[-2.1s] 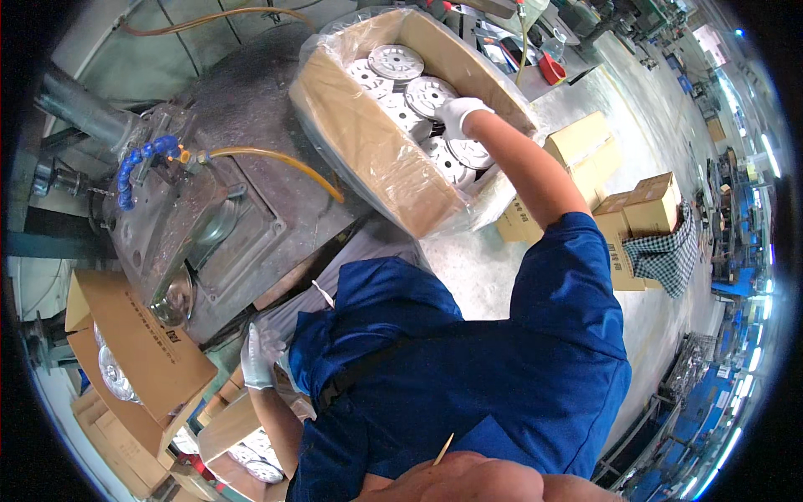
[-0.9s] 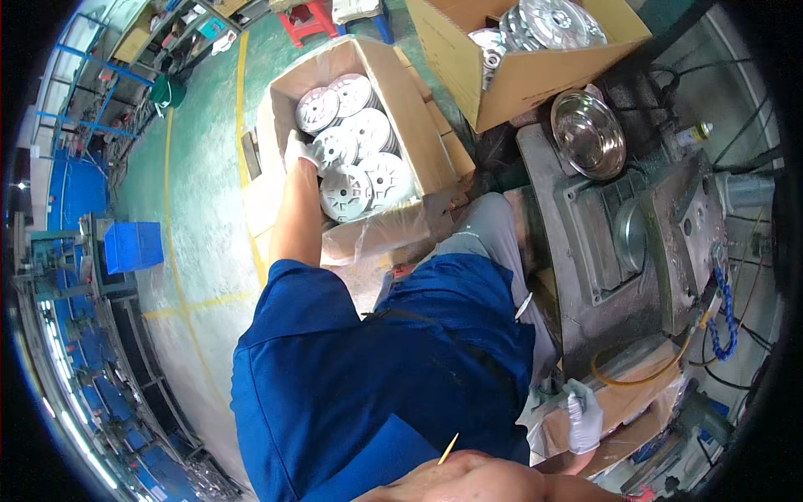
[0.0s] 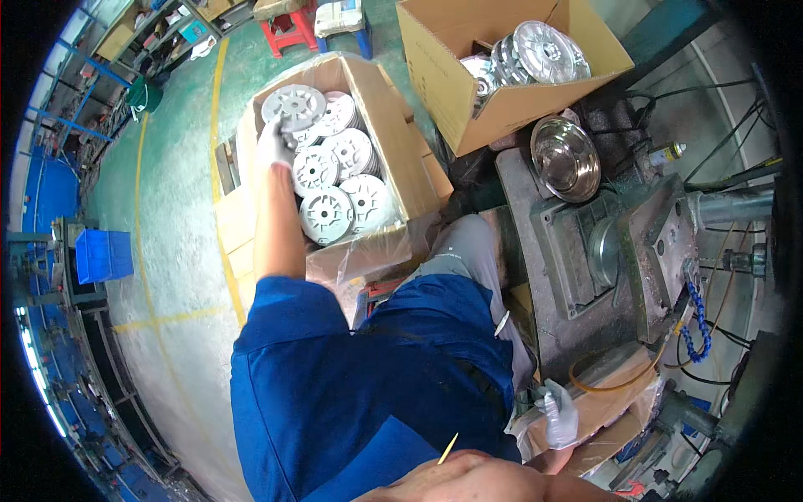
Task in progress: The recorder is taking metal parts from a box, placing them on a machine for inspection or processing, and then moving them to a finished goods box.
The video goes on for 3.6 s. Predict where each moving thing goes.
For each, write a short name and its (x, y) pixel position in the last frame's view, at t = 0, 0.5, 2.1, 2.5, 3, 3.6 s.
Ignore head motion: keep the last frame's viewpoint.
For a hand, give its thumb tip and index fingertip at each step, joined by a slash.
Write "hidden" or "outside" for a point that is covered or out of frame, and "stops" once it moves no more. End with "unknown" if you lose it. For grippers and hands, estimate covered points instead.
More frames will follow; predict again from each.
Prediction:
round silver metal disc: (294, 108) (546, 239) (650, 215) (649, 208) (653, 220) (656, 221)
left hand: (281, 113)/(285, 114) (502, 256)/(536, 245) (667, 218)/(650, 191) (669, 213)/(651, 186) (670, 222)/(651, 190) (673, 223)/(653, 185)
right hand: (547, 395)/(551, 382) (571, 342)/(554, 315) (535, 362)/(534, 348) (529, 353)/(524, 341) (524, 342)/(511, 331) (525, 340)/(510, 331)

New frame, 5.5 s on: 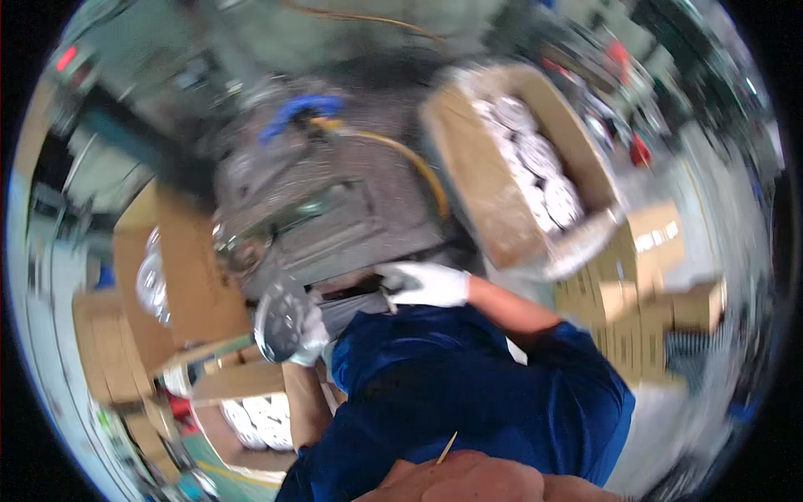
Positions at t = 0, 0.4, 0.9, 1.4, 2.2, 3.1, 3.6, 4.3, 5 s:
round silver metal disc: (281, 319) (424, 254) (502, 123) (492, 119) hidden hidden hidden hidden hidden
round silver metal disc: hidden hidden hidden hidden (259, 448) (255, 421) (222, 407) (291, 280) (301, 274)
left hand: (298, 303)/(311, 295) (348, 276)/(370, 280) (277, 301)/(296, 301) (250, 344)/(266, 342) (277, 460)/(289, 455) (234, 415)/(234, 410) (230, 424)/(223, 417) (280, 305)/(290, 298) unknown
right hand: (396, 299)/(385, 274) (459, 237)/(456, 220) (512, 120)/(512, 126) (501, 126)/(510, 123) (511, 116)/(490, 104) (509, 163)/(498, 136) (441, 222)/(437, 198) (368, 290)/(351, 265) (360, 330)/(327, 302)

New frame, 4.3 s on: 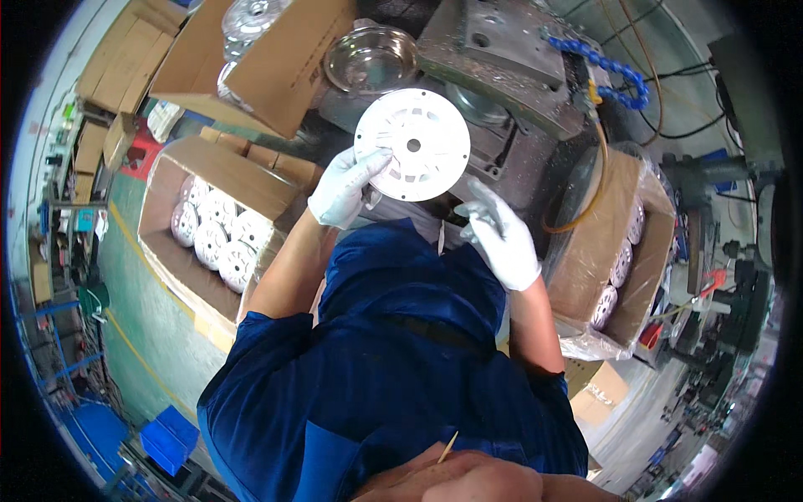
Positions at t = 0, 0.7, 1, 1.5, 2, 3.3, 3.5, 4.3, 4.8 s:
round silver metal disc: (413, 144) (429, 150) (435, 152) (443, 166) (444, 176) (456, 136) (460, 44) (481, 28) (480, 25)
right hand: (470, 224)/(472, 187) (426, 246)/(430, 197) (493, 208)/(480, 197) (515, 183)/(478, 215) (514, 188)/(466, 209) (473, 184)/(464, 178) (464, 222)/(457, 214) (468, 247)/(473, 244) (469, 253)/(474, 246)

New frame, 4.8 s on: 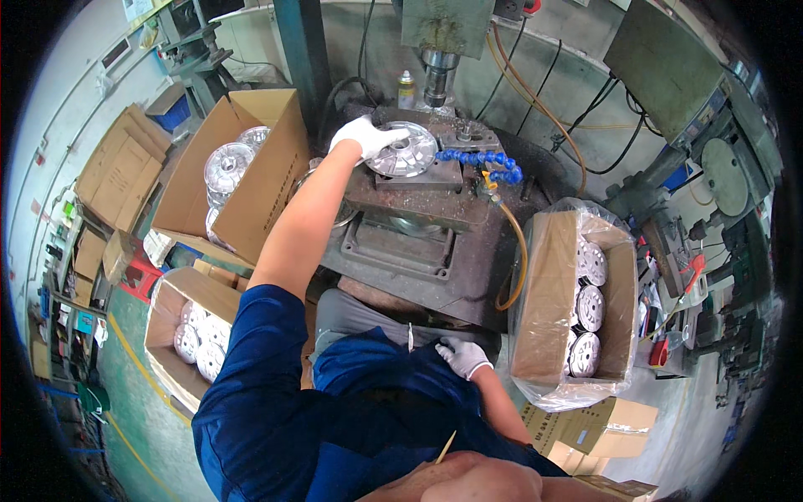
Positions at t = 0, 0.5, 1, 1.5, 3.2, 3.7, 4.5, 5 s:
round silver metal disc: (401, 149) (399, 151) (401, 150) (403, 152) (262, 247) (452, 342) (572, 298) hidden
left hand: (406, 134)/(373, 125) (398, 138)/(374, 137) (402, 135)/(379, 139) (401, 136)/(376, 140) (280, 241)/(302, 233) (407, 321)/(421, 310) (251, 290)/(257, 297) (185, 344)/(191, 350)
right hand: (438, 348)/(445, 341) (442, 335)/(437, 341) (438, 327)/(424, 340) (436, 329)/(421, 336) (436, 337)/(426, 338) (487, 344)/(486, 324) (576, 297)/(581, 299) (623, 291)/(626, 286)

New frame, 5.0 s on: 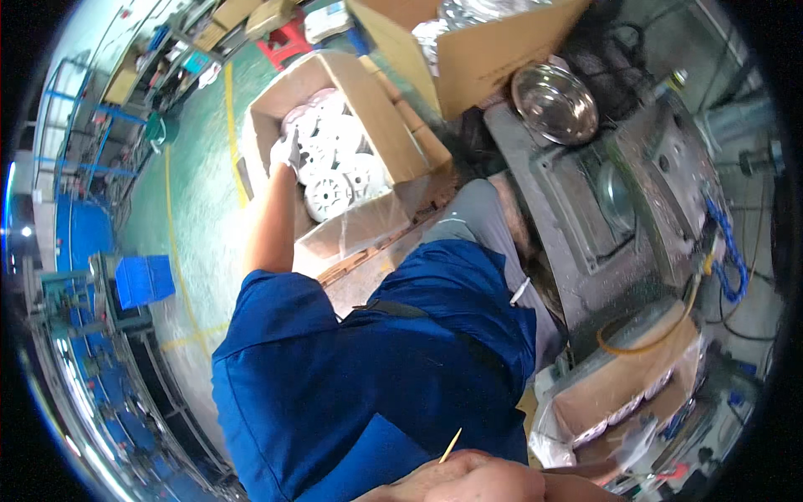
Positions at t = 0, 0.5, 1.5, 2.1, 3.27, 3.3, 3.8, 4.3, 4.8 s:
round silver metal disc: (329, 196) (328, 199) (549, 260) (600, 217) (660, 139) stops
left hand: (295, 127)/(297, 136) (330, 179)/(320, 179) (540, 266)/(565, 261) (611, 212)/(618, 166) (676, 140)/(639, 102) (675, 141)/(638, 103) (675, 136)/(650, 103) stops
right hand: (649, 422)/(652, 420) (612, 369)/(609, 358) (600, 280)/(556, 265) (596, 288)/(614, 264) (546, 317)/(542, 306) (546, 318)/(542, 307) (544, 314)/(539, 307) (536, 306)/(530, 300) (537, 306)/(529, 303)

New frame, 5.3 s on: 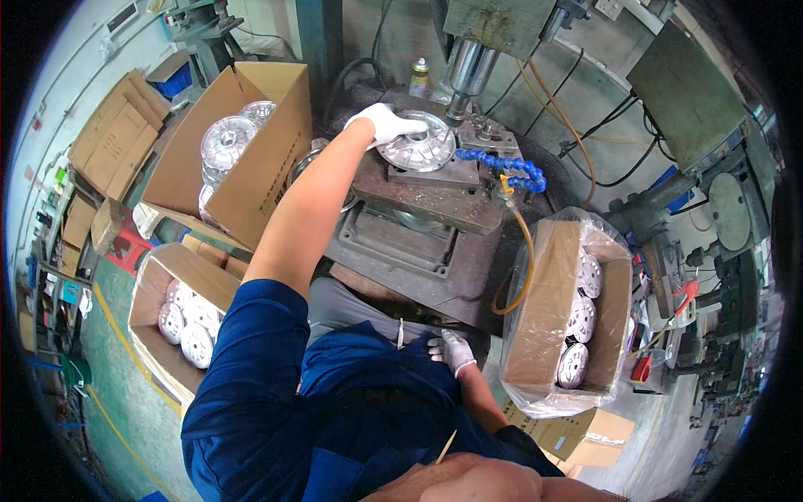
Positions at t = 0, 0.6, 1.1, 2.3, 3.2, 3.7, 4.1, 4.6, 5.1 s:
round silver metal disc: (417, 141) (415, 141) (416, 135) (309, 252) (581, 344) (565, 352) (554, 360) hidden hidden
left hand: (422, 129)/(391, 128) (421, 132)/(393, 120) (421, 121)/(390, 105) (322, 240)/(373, 240) (398, 318)/(400, 302) (369, 308)/(366, 295) (371, 309)/(370, 294) (278, 299)/(276, 291) (193, 339)/(206, 342)
right hand: (444, 329)/(435, 333) (445, 328)/(436, 332) (449, 329)/(439, 331) (445, 342)/(438, 341) (606, 349)/(606, 342) (567, 354)/(567, 344) (567, 347)/(574, 344) (588, 348)/(593, 345) (482, 344)/(484, 324)

